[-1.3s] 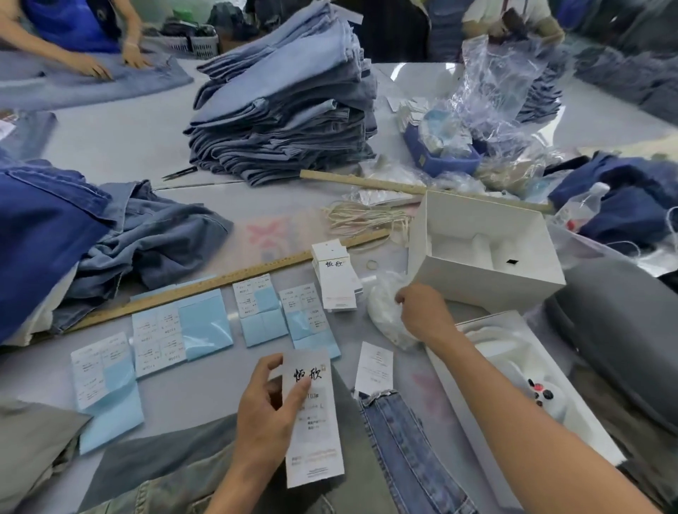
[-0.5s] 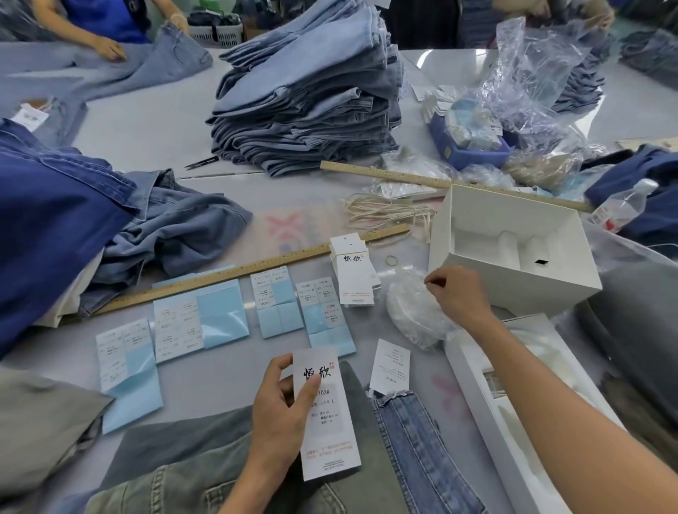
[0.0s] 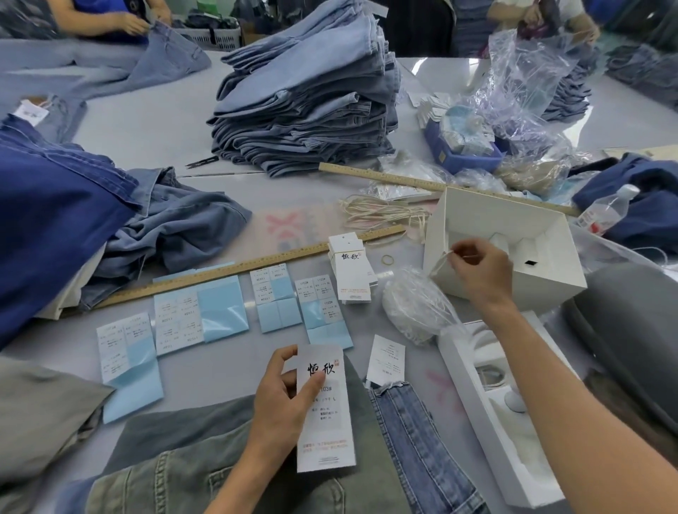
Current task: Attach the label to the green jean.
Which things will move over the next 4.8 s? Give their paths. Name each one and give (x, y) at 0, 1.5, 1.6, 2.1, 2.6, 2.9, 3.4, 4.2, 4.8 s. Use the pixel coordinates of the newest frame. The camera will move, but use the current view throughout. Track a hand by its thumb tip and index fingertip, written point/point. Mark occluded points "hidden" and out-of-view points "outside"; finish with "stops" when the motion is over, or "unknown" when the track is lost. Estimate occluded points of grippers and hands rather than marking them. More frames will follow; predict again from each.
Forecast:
white printed hang tag: (324, 407) (286, 490) (286, 490) (286, 490) (290, 479) (288, 471) (266, 493) (262, 501) (234, 479)
white string tag fastener: (440, 265) (313, 479) (288, 486) (283, 462) (289, 417) (274, 421) (255, 418) (248, 434) (240, 433)
left hand: (324, 370)/(305, 348) (278, 480)/(279, 487) (279, 472)/(283, 481) (288, 445)/(277, 473) (283, 413)/(276, 412) (266, 422)/(267, 426) (238, 426)/(255, 414) (247, 436)/(251, 429) (177, 419)/(178, 423)
right hand: (449, 259)/(448, 252) (280, 509)/(275, 449) (257, 507)/(257, 471) (288, 467)/(273, 462) (299, 426)/(298, 424) (285, 421)/(288, 420) (266, 423)/(267, 428) (251, 438)/(248, 440) (277, 446)/(268, 447)

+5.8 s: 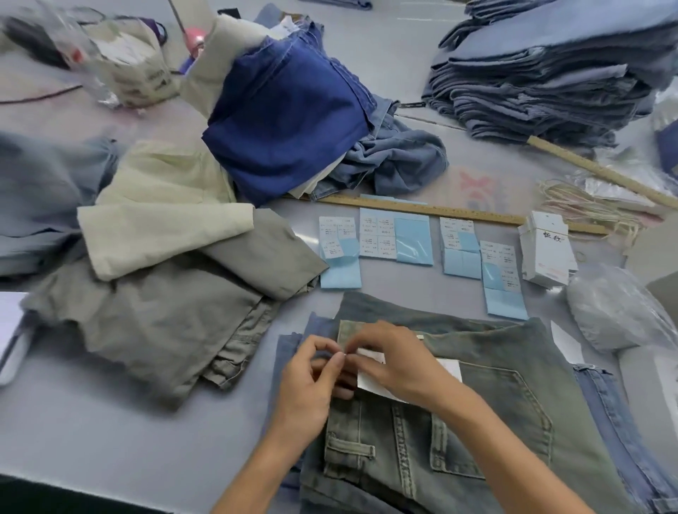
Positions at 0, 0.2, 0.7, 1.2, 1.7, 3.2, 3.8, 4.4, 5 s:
white printed hang tag: (408, 378) (427, 386) (469, 413) (456, 402) (458, 414) (458, 414) (458, 414) (440, 432) (436, 436)
white string tag fastener: (347, 356) (350, 362) (359, 424) (352, 431) (352, 451) (371, 443) (384, 447) (385, 443) (376, 446)
left hand: (340, 353)/(341, 354) (352, 362)/(351, 362) (349, 467)/(344, 443) (352, 439)/(351, 429) (347, 445)/(338, 455) (344, 445)/(339, 442) (353, 459)/(346, 457) (354, 438)/(351, 440) (365, 426)/(364, 419)
right hand: (347, 355)/(345, 354) (356, 361)/(355, 365) (361, 418)/(356, 417) (364, 431)/(351, 433) (364, 445)/(354, 443) (366, 455)/(351, 425) (395, 412)/(378, 401) (423, 415)/(418, 411) (404, 410)/(402, 410)

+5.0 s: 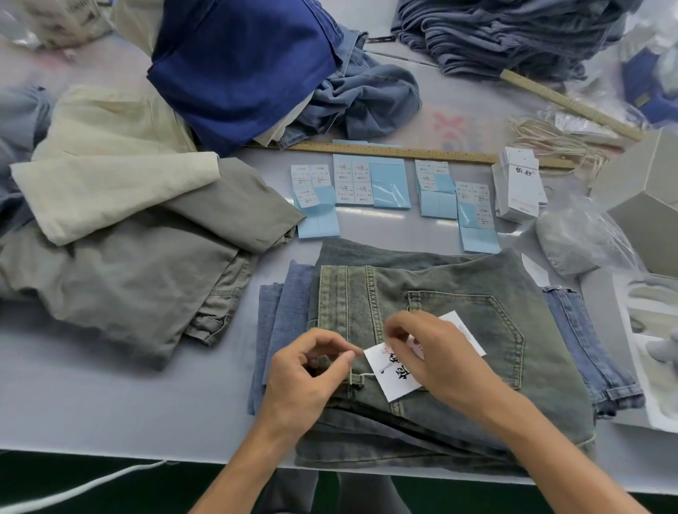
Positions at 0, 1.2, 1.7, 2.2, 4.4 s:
white string tag fastener: (366, 373) (347, 371) (349, 371) (353, 366) hidden
beige pants: (114, 161) (114, 161) (114, 161) (114, 161) (106, 139)
left hand: (355, 356)/(353, 350) (347, 350)/(350, 353) (350, 351)/(352, 352) (352, 358)/(352, 355) (112, 177)/(125, 153)
right hand: (391, 340)/(388, 339) (362, 350)/(358, 345) (362, 353)/(357, 349) (359, 354)/(355, 348) (299, 258)/(287, 239)

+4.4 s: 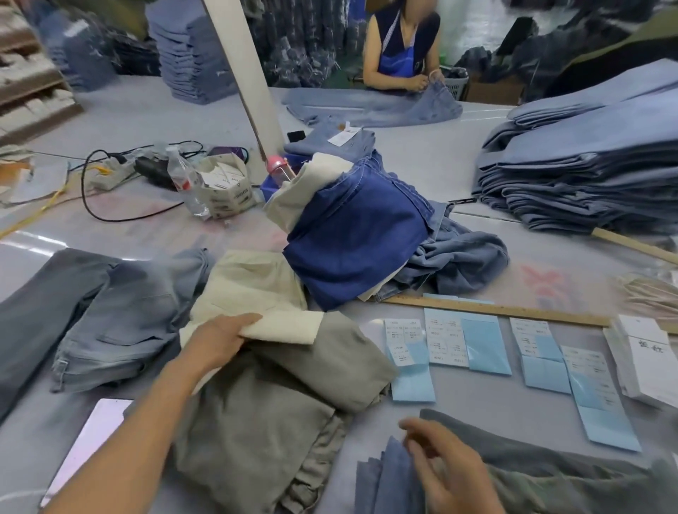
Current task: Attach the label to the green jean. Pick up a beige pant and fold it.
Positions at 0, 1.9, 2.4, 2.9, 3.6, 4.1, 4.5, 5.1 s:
beige pants: (249, 307) outside outside outside outside outside outside outside
right hand: (404, 450)/(394, 431) outside outside/(578, 503) outside outside outside outside outside/(520, 499)

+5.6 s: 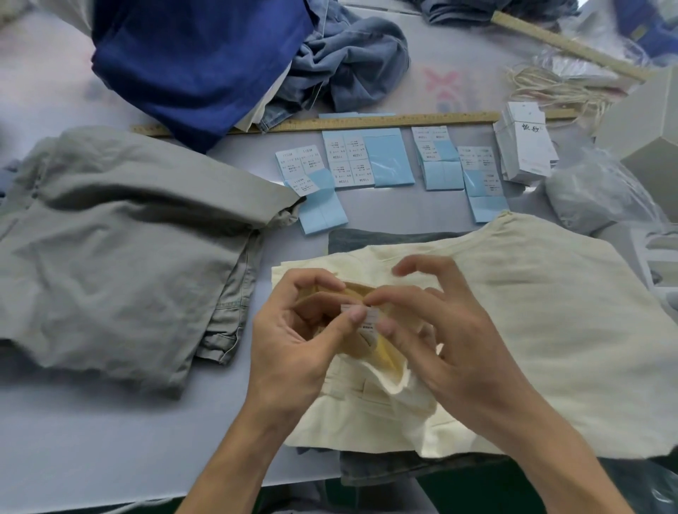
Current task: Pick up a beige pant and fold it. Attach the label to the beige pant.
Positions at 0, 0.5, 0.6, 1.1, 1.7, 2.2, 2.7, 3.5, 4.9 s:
beige pants: (475, 342) (473, 342) (472, 342) (472, 348) (485, 281) stops
left hand: (366, 309)/(341, 284) (351, 293)/(332, 274) (351, 289)/(332, 272) (303, 345)/(289, 321) (316, 273)/(316, 260) (424, 219)/(411, 220) (422, 222)/(410, 220) (427, 146)/(428, 144) (419, 153)/(417, 139)
right hand: (381, 316)/(365, 301) (379, 306)/(372, 314) (371, 313)/(369, 313) (333, 418)/(315, 385) (412, 358)/(406, 338) (483, 243)/(471, 250) (460, 208)/(451, 232) (454, 191)/(450, 165) (440, 144)/(439, 138)

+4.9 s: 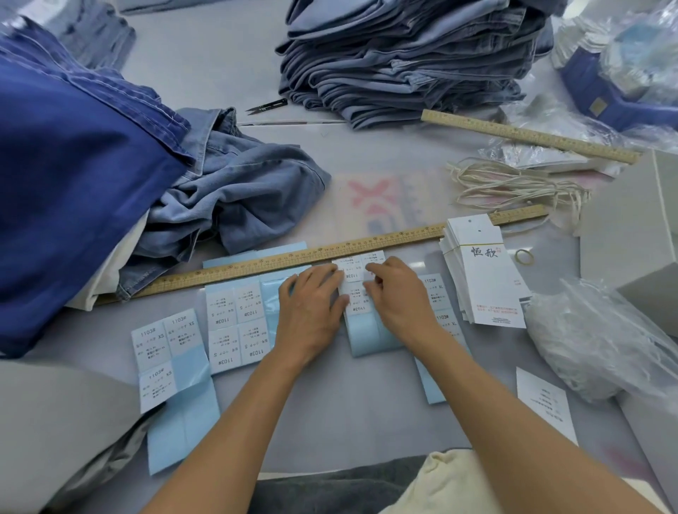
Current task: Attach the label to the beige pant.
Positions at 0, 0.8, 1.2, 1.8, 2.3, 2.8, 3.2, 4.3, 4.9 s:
small white size sticker: (358, 298) (355, 301) (353, 302) (468, 273) (605, 360) (674, 404) outside outside outside
white printed hang tag: (493, 283) (493, 283) (493, 283) (493, 283) (493, 283) (500, 269) (555, 291) hidden hidden
left hand: (343, 294)/(340, 274) (341, 296)/(339, 275) (317, 301)/(341, 277) (325, 302)/(345, 272) (486, 332)/(493, 299) (502, 293)/(496, 297) (520, 290)/(511, 287) outside outside
right hand: (369, 280)/(369, 269) (368, 285)/(367, 283) (365, 286)/(364, 287) (503, 281)/(505, 281) (649, 390)/(638, 375) outside outside outside outside

